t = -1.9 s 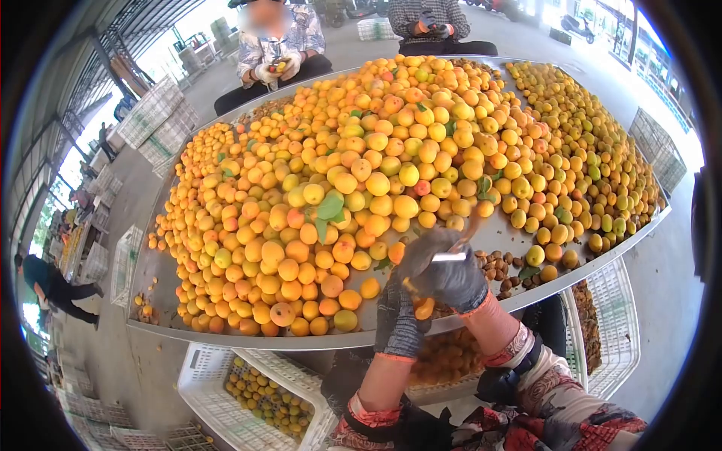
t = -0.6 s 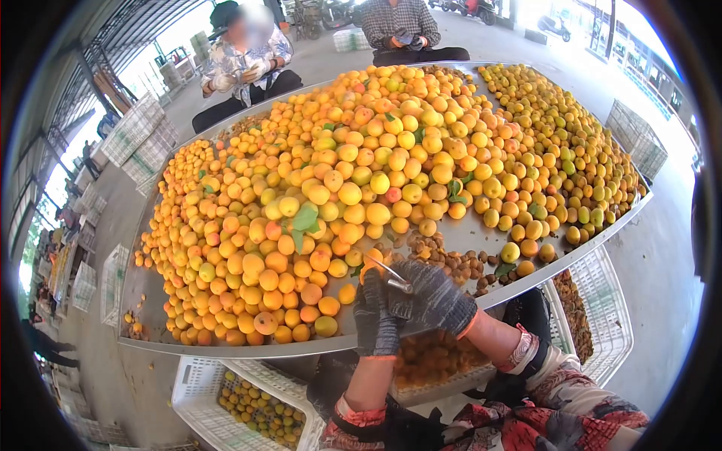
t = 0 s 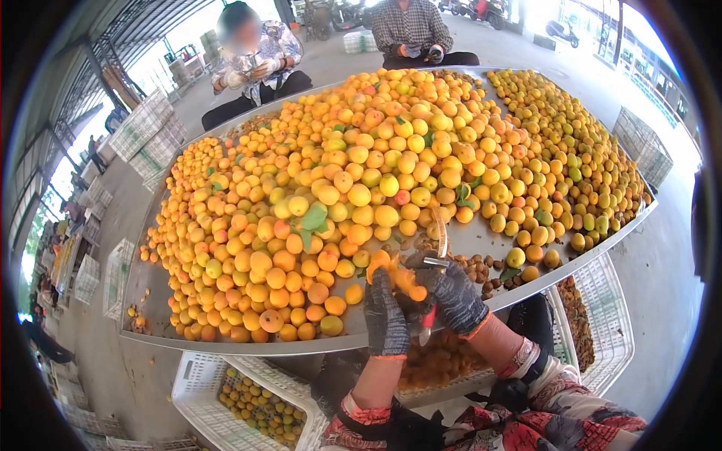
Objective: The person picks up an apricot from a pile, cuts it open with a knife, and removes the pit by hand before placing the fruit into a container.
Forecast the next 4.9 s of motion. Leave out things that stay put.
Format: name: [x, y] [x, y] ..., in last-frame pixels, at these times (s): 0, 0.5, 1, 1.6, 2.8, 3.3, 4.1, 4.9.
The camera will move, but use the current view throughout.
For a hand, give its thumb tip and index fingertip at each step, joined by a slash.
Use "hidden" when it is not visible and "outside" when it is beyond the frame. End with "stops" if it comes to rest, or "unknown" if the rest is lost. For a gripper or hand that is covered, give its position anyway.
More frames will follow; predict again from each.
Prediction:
curved knife with red handle: [437, 268] [448, 286] [484, 286] [464, 290] [495, 281] [490, 255] [403, 249] [398, 251]
orange apricot: [396, 276] [404, 281] [457, 282] [429, 289] [469, 286] hidden hidden hidden
left hand: [381, 273]/[391, 269] [392, 278]/[397, 273] [455, 340]/[454, 315] [437, 300]/[431, 285] [451, 341]/[452, 325] [429, 314]/[427, 303] [366, 288]/[368, 281] [362, 284]/[353, 262]
right hand: [416, 282]/[410, 267] [432, 289]/[424, 272] [470, 276]/[465, 262] [451, 295]/[444, 277] [480, 282]/[472, 269] [475, 249]/[470, 246] [391, 259]/[392, 238] [394, 275]/[391, 248]

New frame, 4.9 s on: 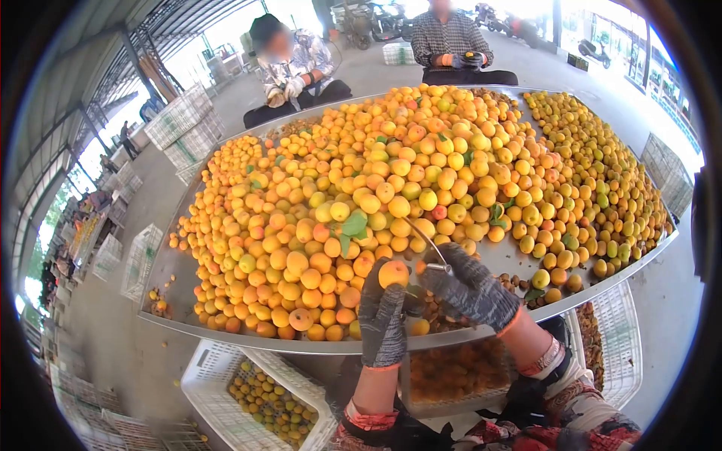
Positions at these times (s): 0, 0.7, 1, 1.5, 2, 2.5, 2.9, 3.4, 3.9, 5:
curved knife with red handle: [438, 262] [414, 286] [413, 287] [417, 285] [421, 294] [440, 291] [442, 290] [435, 287] [437, 288] [432, 284]
yellow-orange apricot: [394, 275] [391, 281] [389, 280] [399, 285] [396, 281] [411, 286] [419, 282] [418, 282] [422, 281] [409, 276]
left hand: [401, 290]/[393, 269] [391, 294]/[387, 273] [380, 293]/[387, 272] [401, 298]/[393, 276] [401, 291]/[402, 276] [413, 292]/[410, 277] [415, 290]/[414, 281] [412, 289]/[415, 281] [421, 294]/[413, 279] [407, 284]/[412, 280]
right hand: [432, 284]/[430, 259] [420, 317]/[418, 295] [417, 322]/[414, 299] [426, 318]/[422, 293] [428, 322]/[423, 299] [454, 325]/[444, 301] [444, 318]/[441, 289] [441, 319]/[437, 289] [444, 317]/[440, 293] [445, 314]/[436, 291]

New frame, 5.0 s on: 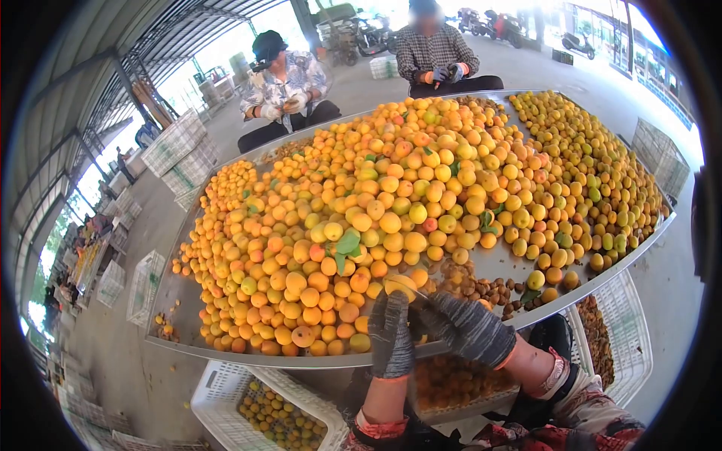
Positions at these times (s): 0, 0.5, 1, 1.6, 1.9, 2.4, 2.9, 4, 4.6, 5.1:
curved knife with red handle: [422, 295] [428, 301] [436, 307] [463, 283] [476, 284] [493, 279] [472, 284] [495, 253] [477, 246] [474, 248]
yellow-orange apricot: [399, 289] [411, 293] [400, 293] [429, 303] [438, 298] [465, 287] [447, 288] [426, 315] [429, 318] [419, 311]
left hand: [397, 296]/[404, 293] [411, 299]/[410, 291] [397, 293]/[405, 288] [416, 310]/[415, 302] [409, 306]/[417, 301] [449, 317]/[449, 302] [446, 305]/[444, 292] [411, 310]/[413, 300] [422, 316]/[409, 300] [392, 295]/[407, 295]
right hand: [437, 323]/[426, 301] [438, 334]/[426, 310] [448, 335]/[441, 312] [445, 314]/[438, 289] [454, 309]/[456, 279] [486, 284]/[478, 266] [460, 293]/[453, 275] [467, 255]/[468, 232] [469, 242]/[459, 226] [473, 229]/[468, 222]

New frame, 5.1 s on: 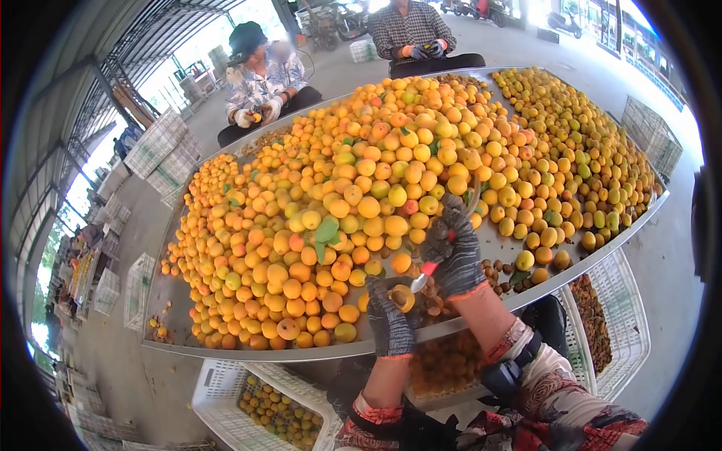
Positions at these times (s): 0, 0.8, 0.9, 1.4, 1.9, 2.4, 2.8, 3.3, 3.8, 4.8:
curved knife with red handle: [453, 231] [456, 260] [455, 259] [442, 263] [343, 262] [346, 262] [352, 270] [371, 260] [370, 273] [384, 279]
yellow-orange apricot: [402, 298] [420, 308] [417, 310] [448, 355] hidden hidden hidden hidden hidden hidden
blushed orange apricot: hidden hidden hidden hidden [336, 271] [339, 271] [333, 281] [344, 276] [352, 275] [365, 276]
left hand: [371, 283]/[388, 282] [405, 291]/[412, 289] [400, 291]/[406, 289] [445, 325]/[444, 318] [347, 300]/[360, 296] [309, 306]/[315, 297] [316, 296]/[327, 291] [331, 283]/[349, 277] [343, 284]/[355, 266] [353, 281]/[366, 274]
right hand: [451, 211]/[446, 203] [459, 267]/[445, 255] [455, 270]/[445, 255] [426, 283]/[423, 271] [340, 276]/[335, 257] [346, 286]/[341, 259] [341, 290]/[336, 267] [379, 281]/[375, 270] [386, 303]/[374, 285] [401, 309]/[389, 282]

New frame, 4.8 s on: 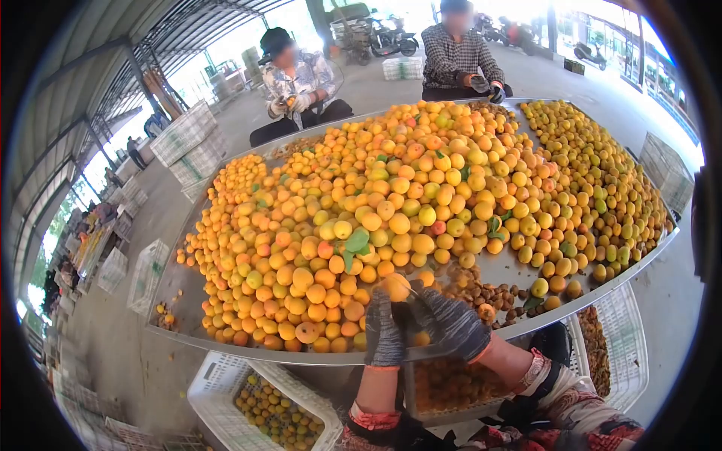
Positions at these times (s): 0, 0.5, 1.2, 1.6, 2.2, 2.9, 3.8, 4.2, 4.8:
curved knife with red handle: [413, 292] [417, 290] [406, 286] [412, 289] [415, 295] [413, 296] [446, 279] [478, 281] [461, 288]
blushed orange apricot: [395, 288] [404, 286] [393, 282] [402, 281] [399, 286] [401, 288] [432, 299] [454, 289] [433, 289]
left hand: [384, 291]/[394, 286] [401, 292]/[396, 282] [394, 286]/[401, 281] [400, 290]/[408, 292] [405, 287]/[408, 287] [397, 289]/[401, 287] [428, 316]/[420, 292] [452, 334]/[456, 321] [435, 297]/[438, 293]
right hand: [425, 321]/[418, 295] [427, 318]/[421, 294] [413, 313]/[413, 291] [420, 310]/[422, 291] [420, 320]/[419, 301] [425, 317]/[417, 296] [439, 300]/[431, 275] [468, 284]/[462, 274] [447, 298]/[441, 280]

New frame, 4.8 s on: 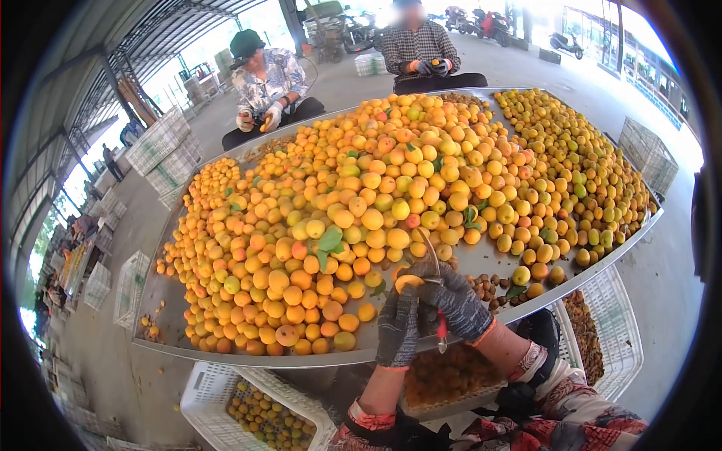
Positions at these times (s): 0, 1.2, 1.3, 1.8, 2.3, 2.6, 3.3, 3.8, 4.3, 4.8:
curved knife with red handle: [438, 282] [465, 238] [464, 235] [422, 272] [400, 285] [413, 293] [443, 274] [441, 276] [416, 284] [414, 283]
yellow apricot: [365, 312] [365, 312] [365, 312] [365, 312] [365, 312] [365, 312] [379, 297] [391, 284] [401, 285] [398, 286]
left hand: [412, 292]/[415, 288] [421, 300]/[402, 281] [423, 297]/[403, 280] [417, 294]/[412, 286] [389, 285]/[405, 279] [399, 290]/[404, 287] [382, 312]/[362, 302] [392, 296]/[379, 277] [400, 297]/[391, 277] [396, 297]/[390, 277]
right hand: [424, 293]/[416, 275] [441, 240]/[438, 222] [444, 234]/[445, 217] [393, 286]/[385, 262] [406, 305]/[399, 281] [416, 310]/[411, 290] [443, 295]/[443, 272] [449, 301]/[444, 273] [423, 315]/[422, 291] [423, 314]/[422, 293]

